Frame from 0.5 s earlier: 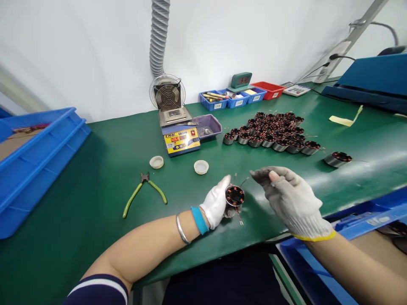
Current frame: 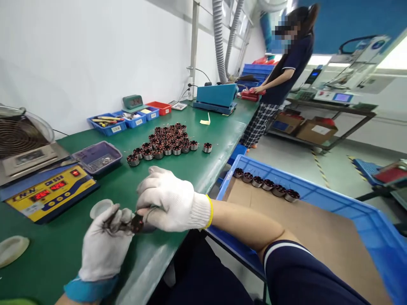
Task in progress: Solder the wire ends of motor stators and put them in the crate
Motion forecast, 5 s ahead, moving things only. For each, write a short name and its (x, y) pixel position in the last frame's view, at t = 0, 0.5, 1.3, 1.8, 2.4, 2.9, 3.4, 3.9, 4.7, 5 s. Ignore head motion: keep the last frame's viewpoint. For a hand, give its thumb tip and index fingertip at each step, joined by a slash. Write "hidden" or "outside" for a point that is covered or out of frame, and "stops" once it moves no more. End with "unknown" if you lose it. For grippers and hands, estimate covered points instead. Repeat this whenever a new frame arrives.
copper-wound motor stator: (139, 223) (137, 229) (136, 222) (136, 230) (135, 233) (141, 237) (140, 227) (136, 222) (136, 230) (146, 253)
right hand: (135, 213)/(139, 212) (136, 222)/(142, 219) (147, 183)/(155, 182) (146, 204)/(151, 206) (147, 222)/(149, 225) (146, 219)/(148, 222) (142, 203)/(153, 204) (138, 225)/(136, 209) (137, 225)/(139, 230) (139, 225)/(139, 230)

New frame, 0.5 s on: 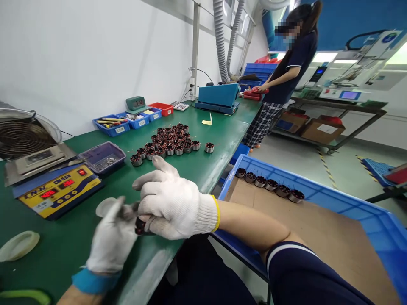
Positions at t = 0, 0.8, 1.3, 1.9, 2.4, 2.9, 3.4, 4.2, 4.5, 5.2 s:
copper-wound motor stator: (142, 225) (141, 218) (141, 226) (140, 229) (146, 232) (145, 224) (141, 218) (141, 225) (151, 247) (149, 210)
right hand: (142, 218)/(147, 215) (152, 181)/(159, 180) (150, 201)/(155, 203) (151, 218)/(153, 221) (150, 215)/(153, 217) (147, 200)/(157, 201) (143, 221)/(141, 206) (142, 220)/(144, 225) (144, 221)/(144, 225) (158, 174)/(165, 179)

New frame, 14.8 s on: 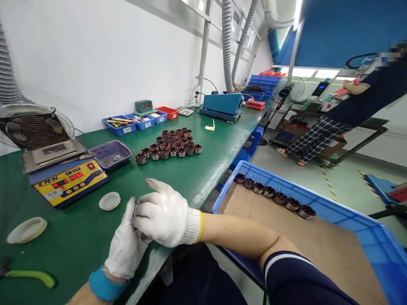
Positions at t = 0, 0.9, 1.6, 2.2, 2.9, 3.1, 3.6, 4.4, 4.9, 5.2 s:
copper-wound motor stator: (142, 227) (143, 234) (143, 210) (149, 189) (158, 218) (160, 225) (159, 223) (136, 216) (136, 224) (161, 209)
right hand: (139, 219)/(139, 221) (132, 216)/(137, 214) (139, 202)/(146, 207) (155, 165)/(164, 164) (138, 215)/(143, 220) (138, 218)/(144, 222) (149, 207)/(151, 206) (143, 213)/(144, 210) (145, 209)/(145, 207) (152, 197)/(159, 198)

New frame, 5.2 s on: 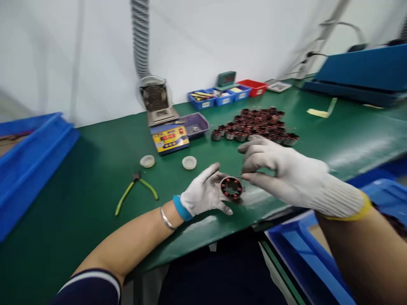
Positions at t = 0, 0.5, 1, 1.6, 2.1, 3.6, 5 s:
copper-wound motor stator: (231, 188) (216, 184) (217, 189) (213, 183) (223, 179) (217, 186) (216, 186)
left hand: (223, 166)/(232, 182) (216, 162)/(216, 176) (220, 169)/(219, 182) (212, 163)/(215, 175) (208, 164)/(207, 169) (213, 170)/(218, 176) (211, 170)/(214, 177)
right hand: (240, 174)/(245, 179) (245, 162)/(249, 162) (227, 175)/(228, 179) (228, 175)/(228, 171) (230, 172)/(232, 175) (220, 177)/(220, 179) (235, 157)/(236, 156)

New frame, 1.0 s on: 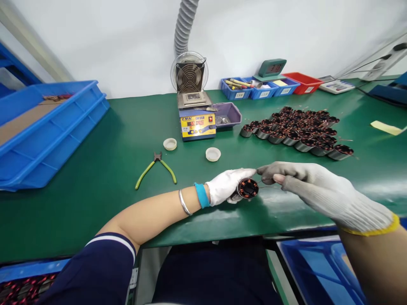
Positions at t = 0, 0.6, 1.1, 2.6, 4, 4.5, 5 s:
copper-wound motor stator: (247, 189) (243, 182) (259, 181) (246, 186) (243, 186) (253, 180) (254, 189)
left hand: (255, 169)/(251, 182) (246, 160)/(247, 174) (241, 160)/(240, 166) (244, 168)/(249, 176) (241, 167)/(242, 176) unknown
right hand: (267, 178)/(261, 182) (264, 178)/(262, 173) (276, 175)/(275, 180) (253, 178)/(251, 179) (276, 159)/(275, 158) (240, 188)/(240, 170) (247, 200)/(239, 182)

